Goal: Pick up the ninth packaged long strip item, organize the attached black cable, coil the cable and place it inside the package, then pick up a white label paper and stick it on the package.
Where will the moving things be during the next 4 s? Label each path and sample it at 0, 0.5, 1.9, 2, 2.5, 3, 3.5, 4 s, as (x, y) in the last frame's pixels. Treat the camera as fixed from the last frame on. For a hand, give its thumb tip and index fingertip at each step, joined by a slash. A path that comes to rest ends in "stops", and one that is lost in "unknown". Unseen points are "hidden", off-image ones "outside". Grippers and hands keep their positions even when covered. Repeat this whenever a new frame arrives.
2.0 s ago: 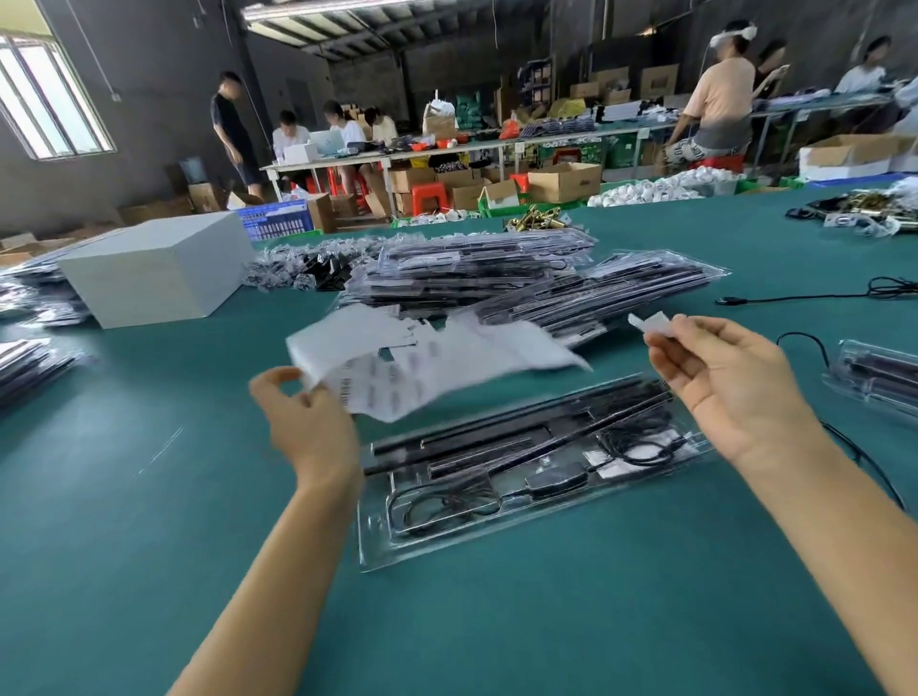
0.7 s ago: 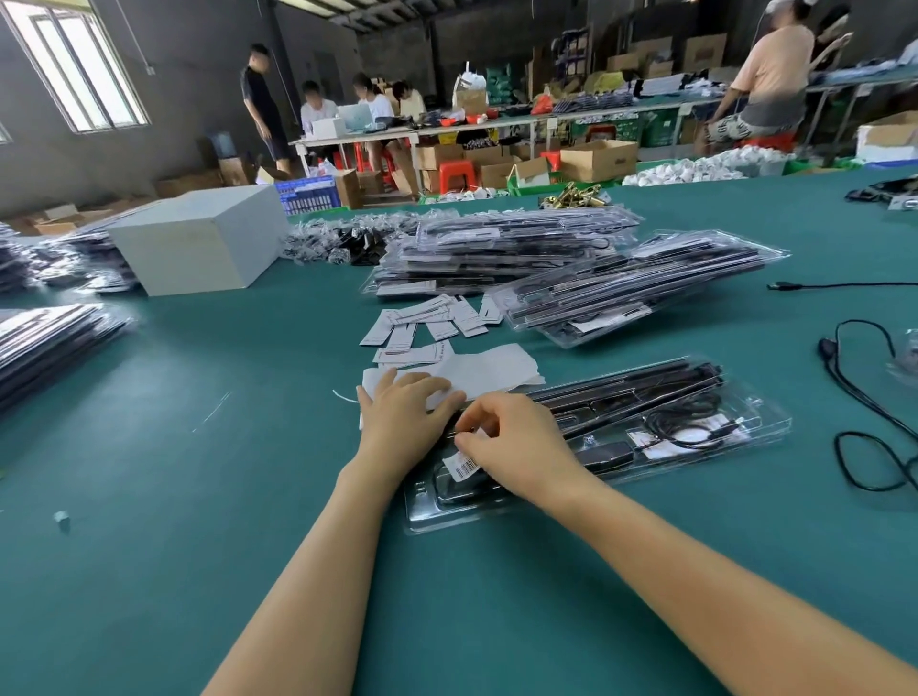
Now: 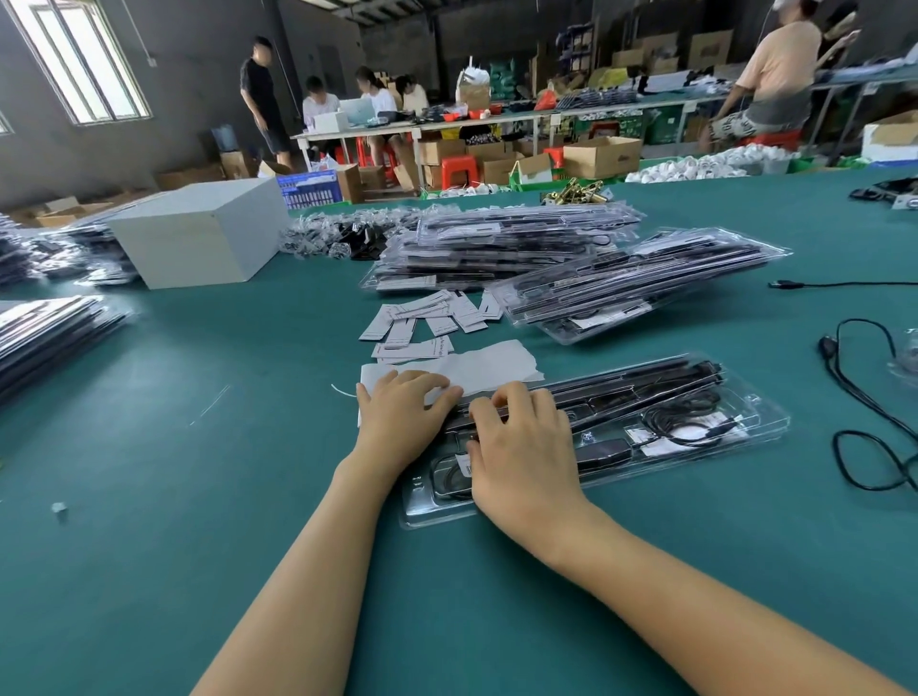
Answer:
clear blister pack of black strips: (594, 432) (594, 432) (566, 434) (564, 436) (574, 427) (567, 383) (852, 110) (630, 230)
small barcode sticker: (465, 465) hidden (480, 461) (477, 464) (473, 459) (476, 431) (672, 219) (570, 242)
left hand: (453, 382)/(450, 383) (453, 382)/(452, 385) (449, 382)/(452, 389) (451, 383)/(452, 389) (443, 378)/(445, 387) (425, 364)/(434, 379) (413, 365)/(427, 389) (428, 372)/(435, 384)
right hand: (472, 451)/(479, 417) (437, 454)/(461, 406) (711, 377)/(756, 399) (709, 373)/(764, 379) (740, 355)/(746, 383) (564, 392)/(570, 391) (814, 154)/(823, 149) (658, 236)/(638, 229)

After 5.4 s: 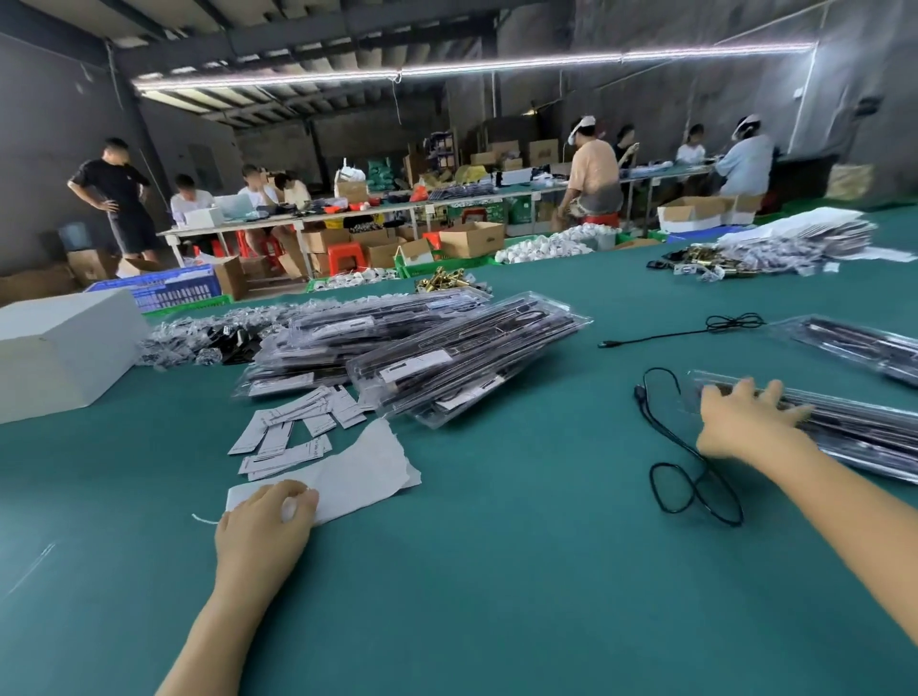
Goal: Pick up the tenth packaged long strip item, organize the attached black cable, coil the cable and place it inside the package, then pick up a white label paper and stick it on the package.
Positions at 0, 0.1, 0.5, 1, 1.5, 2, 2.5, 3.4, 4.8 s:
clear blister pack of black strips: (832, 428) (839, 431) (817, 458) (580, 495) (566, 485) (575, 465) (576, 439) (642, 430) (631, 436)
white label backing sheet: (337, 478) (337, 478) (337, 478) (277, 508) stops
black USB cable: (686, 456) (686, 456) (663, 507) (455, 637) (441, 630) (443, 605) (443, 600) (458, 586) (446, 556)
left hand: (305, 492)/(312, 497) (312, 492)/(314, 497) (317, 490)/(315, 498) (365, 489)/(368, 439) (372, 492)/(375, 468) (378, 489)/(374, 458) (382, 495)/(397, 440) (404, 524)/(415, 513) (415, 471)/(422, 461)
right hand: (721, 436)/(719, 393) (726, 440)/(730, 410) (658, 442)/(668, 423) (433, 541)/(440, 502) (451, 557)/(448, 512) (516, 519)/(488, 493) (510, 456)/(495, 441) (536, 477)/(525, 437) (472, 463)/(466, 483)

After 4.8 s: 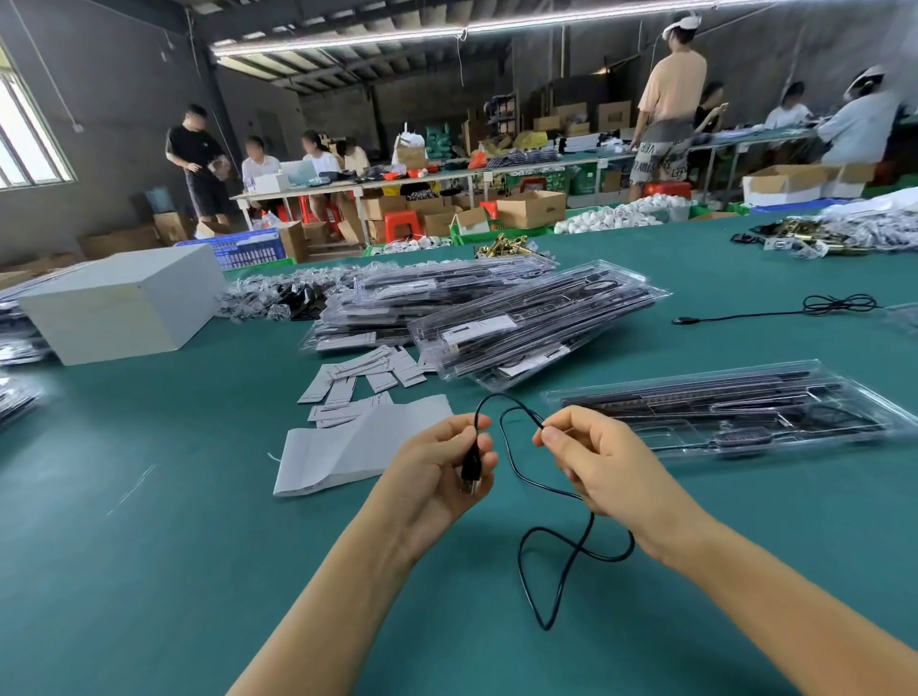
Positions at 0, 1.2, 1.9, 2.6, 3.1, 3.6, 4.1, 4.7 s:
black USB cable: (552, 509) (521, 499) (469, 483) (527, 471) (526, 473) (491, 449) (510, 460) (500, 466)
left hand: (483, 432)/(491, 423) (515, 445)/(536, 439) (391, 395)/(401, 388) (515, 470)/(528, 479) (525, 485)/(546, 494) (478, 454)/(488, 452) (510, 451)/(530, 440) (498, 439)/(516, 428)
right hand: (543, 429)/(536, 448) (531, 470)/(517, 467) (493, 510)/(498, 539) (537, 451)/(544, 454) (548, 438)/(558, 439) (581, 395)/(557, 416) (532, 450)/(511, 422) (549, 444)/(533, 404)

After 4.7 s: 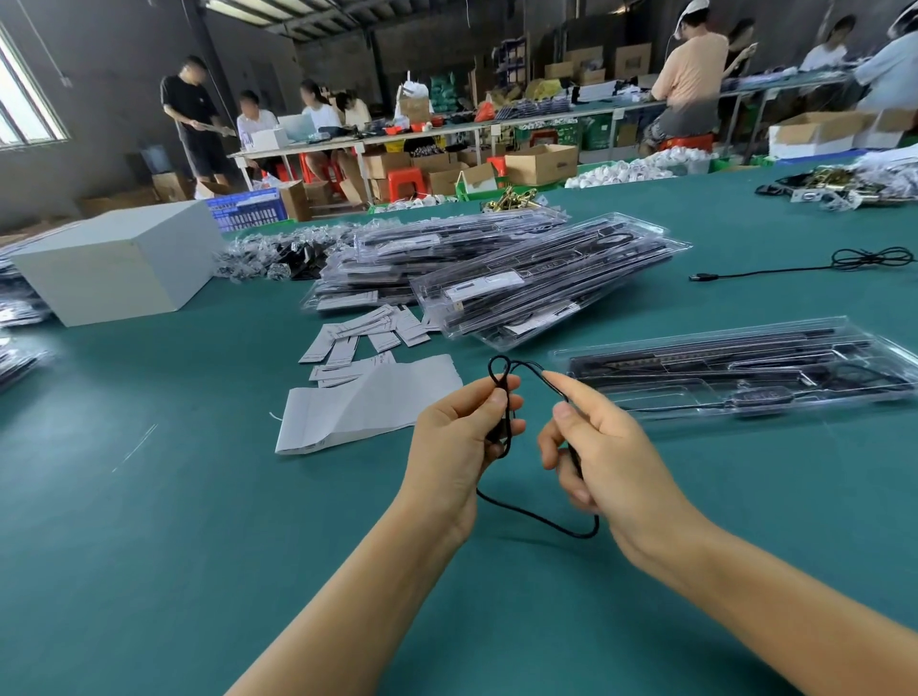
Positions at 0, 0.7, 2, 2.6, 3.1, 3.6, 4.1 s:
black USB cable: (505, 423) (514, 409) (529, 451) (472, 409) (490, 429) (435, 395) (507, 435)
left hand: (503, 395)/(522, 383) (519, 403)/(549, 406) (531, 455)/(551, 475) (474, 389)/(485, 388) (490, 411)/(509, 412) (440, 380)/(454, 379) (501, 434)/(515, 447)
right hand: (557, 400)/(540, 359) (566, 515)/(533, 414) (542, 414)/(582, 418) (533, 416)/(533, 432) (513, 449)/(518, 456) (509, 448)/(517, 455) (526, 423)/(539, 426)

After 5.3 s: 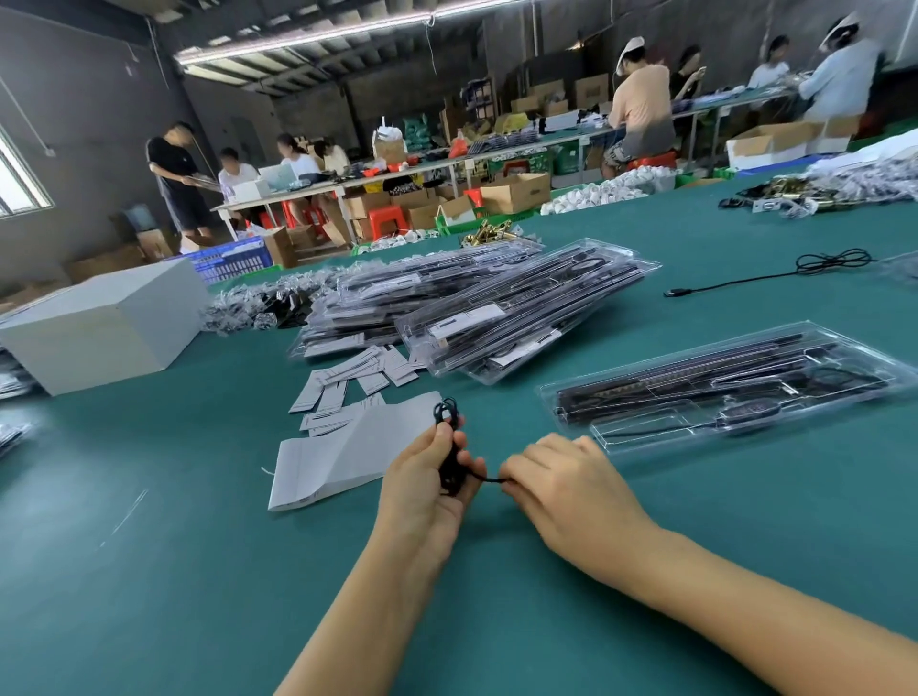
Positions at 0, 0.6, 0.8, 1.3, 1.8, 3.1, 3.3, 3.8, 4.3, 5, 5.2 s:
black USB cable: (450, 448) (519, 468) (522, 463) (512, 438) (513, 451) (552, 438) (593, 455) (613, 450) (621, 460) (587, 459) (594, 454)
left hand: (452, 424)/(468, 422) (516, 468)/(530, 490) (512, 460)/(529, 486) (508, 444)/(531, 454) (502, 453)/(514, 473) (550, 444)/(566, 448) (565, 458)/(569, 456) (583, 446)/(594, 432) (572, 465)/(600, 442) (597, 465)/(588, 463) (599, 465)/(585, 465)
right hand: (503, 490)/(515, 493) (529, 476)/(564, 460) (530, 471)/(558, 462) (546, 447)/(553, 450) (603, 484)/(575, 434) (588, 412)/(598, 422) (589, 409)/(598, 421) (586, 417)/(596, 422) (593, 434)/(599, 431) (599, 460)/(585, 456) (609, 461)/(607, 449)

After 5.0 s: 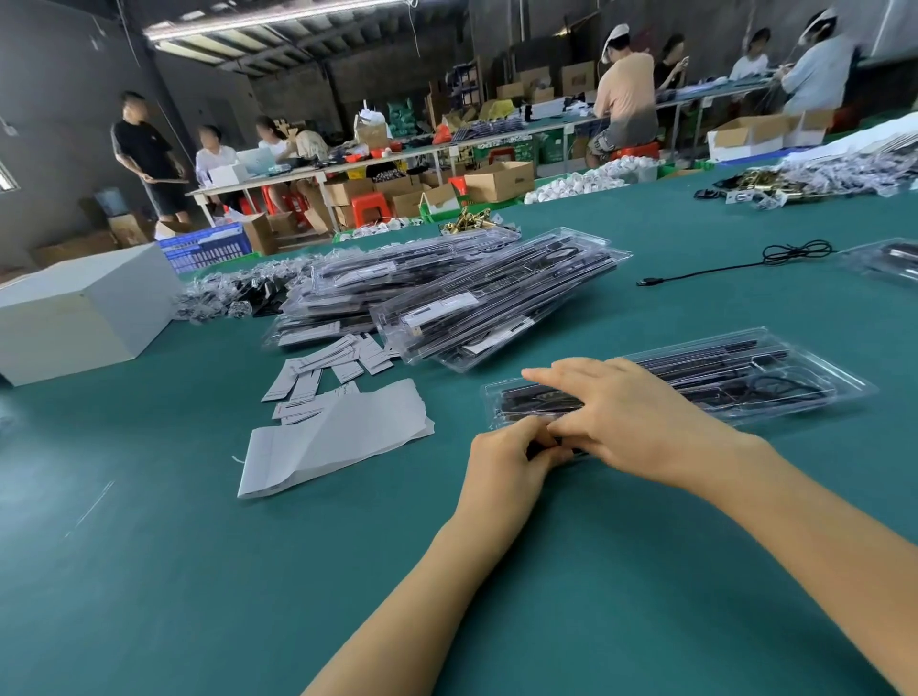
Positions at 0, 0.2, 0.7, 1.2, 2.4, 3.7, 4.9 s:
black USB cable: (552, 445) (559, 440) (564, 449) (563, 448) (547, 446) (574, 447) (553, 435)
small folded white paper label: hidden hidden hidden hidden hidden (510, 457) (541, 454)
left hand: (562, 450)/(553, 449) (563, 451)/(550, 451) (545, 449)/(554, 448) (554, 459)/(544, 458) (297, 376)/(305, 378) (470, 465)/(474, 463) (500, 436)/(493, 451)
right hand: (564, 446)/(550, 441) (574, 446)/(572, 435) (563, 441)/(566, 441) (585, 451)/(610, 456) (577, 474)/(581, 470) (598, 472)/(584, 443) (640, 488)/(621, 489)

